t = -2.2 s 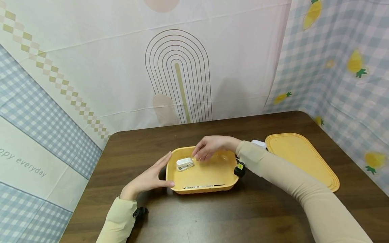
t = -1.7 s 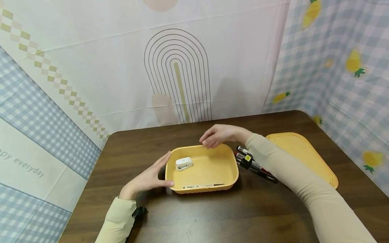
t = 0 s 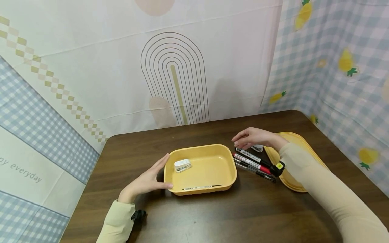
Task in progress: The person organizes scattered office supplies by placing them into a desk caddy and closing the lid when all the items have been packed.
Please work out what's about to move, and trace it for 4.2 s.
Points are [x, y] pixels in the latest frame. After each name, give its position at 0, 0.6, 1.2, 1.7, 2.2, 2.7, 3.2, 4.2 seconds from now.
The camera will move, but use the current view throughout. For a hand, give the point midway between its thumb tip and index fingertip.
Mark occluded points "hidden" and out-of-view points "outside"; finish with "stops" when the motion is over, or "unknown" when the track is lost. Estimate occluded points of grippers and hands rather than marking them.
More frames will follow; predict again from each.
red and white marker: [253, 163] [253, 163] [253, 163] [252, 165] [252, 165] [250, 161] [250, 149] [231, 127]
right hand: [236, 142] [241, 148] [243, 154] [241, 159] [241, 160] [240, 155] [241, 141] [223, 120]

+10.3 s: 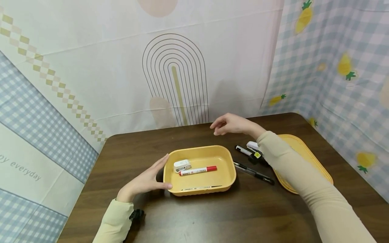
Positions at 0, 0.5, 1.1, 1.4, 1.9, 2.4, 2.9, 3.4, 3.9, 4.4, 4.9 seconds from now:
right hand: [214, 132] [227, 134] [239, 141] [243, 147] [246, 158] [248, 165] [246, 167] [246, 169] [248, 166] stops

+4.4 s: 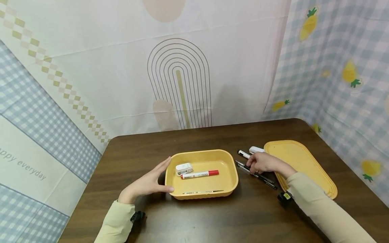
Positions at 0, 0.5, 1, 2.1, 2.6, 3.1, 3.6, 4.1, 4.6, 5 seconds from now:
clear gel pen with black cap: [253, 172] [252, 171] [254, 163] [254, 138] [249, 134] [240, 133] [231, 133] [223, 137] [216, 140] [212, 143]
right hand: [251, 170] [251, 169] [250, 160] [253, 134] [248, 131] [239, 130] [229, 129] [220, 132] [213, 135] [209, 139]

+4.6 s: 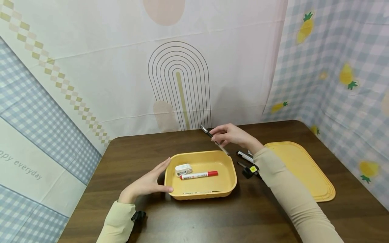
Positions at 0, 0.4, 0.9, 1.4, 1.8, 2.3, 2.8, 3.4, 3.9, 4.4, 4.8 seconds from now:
clear gel pen with black cap: [215, 140] [211, 143] [205, 149] [202, 157] [201, 162] [201, 166] [203, 191] stops
right hand: [212, 136] [208, 139] [201, 146] [200, 155] [198, 161] [198, 165] [199, 167] [199, 164] [201, 159] [206, 152] [212, 149]

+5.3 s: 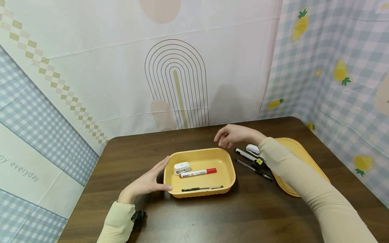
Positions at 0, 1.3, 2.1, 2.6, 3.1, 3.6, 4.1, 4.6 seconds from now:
right hand: [219, 143] [238, 146] [241, 152] [243, 156] [242, 159] [242, 161] [243, 164] [242, 164]

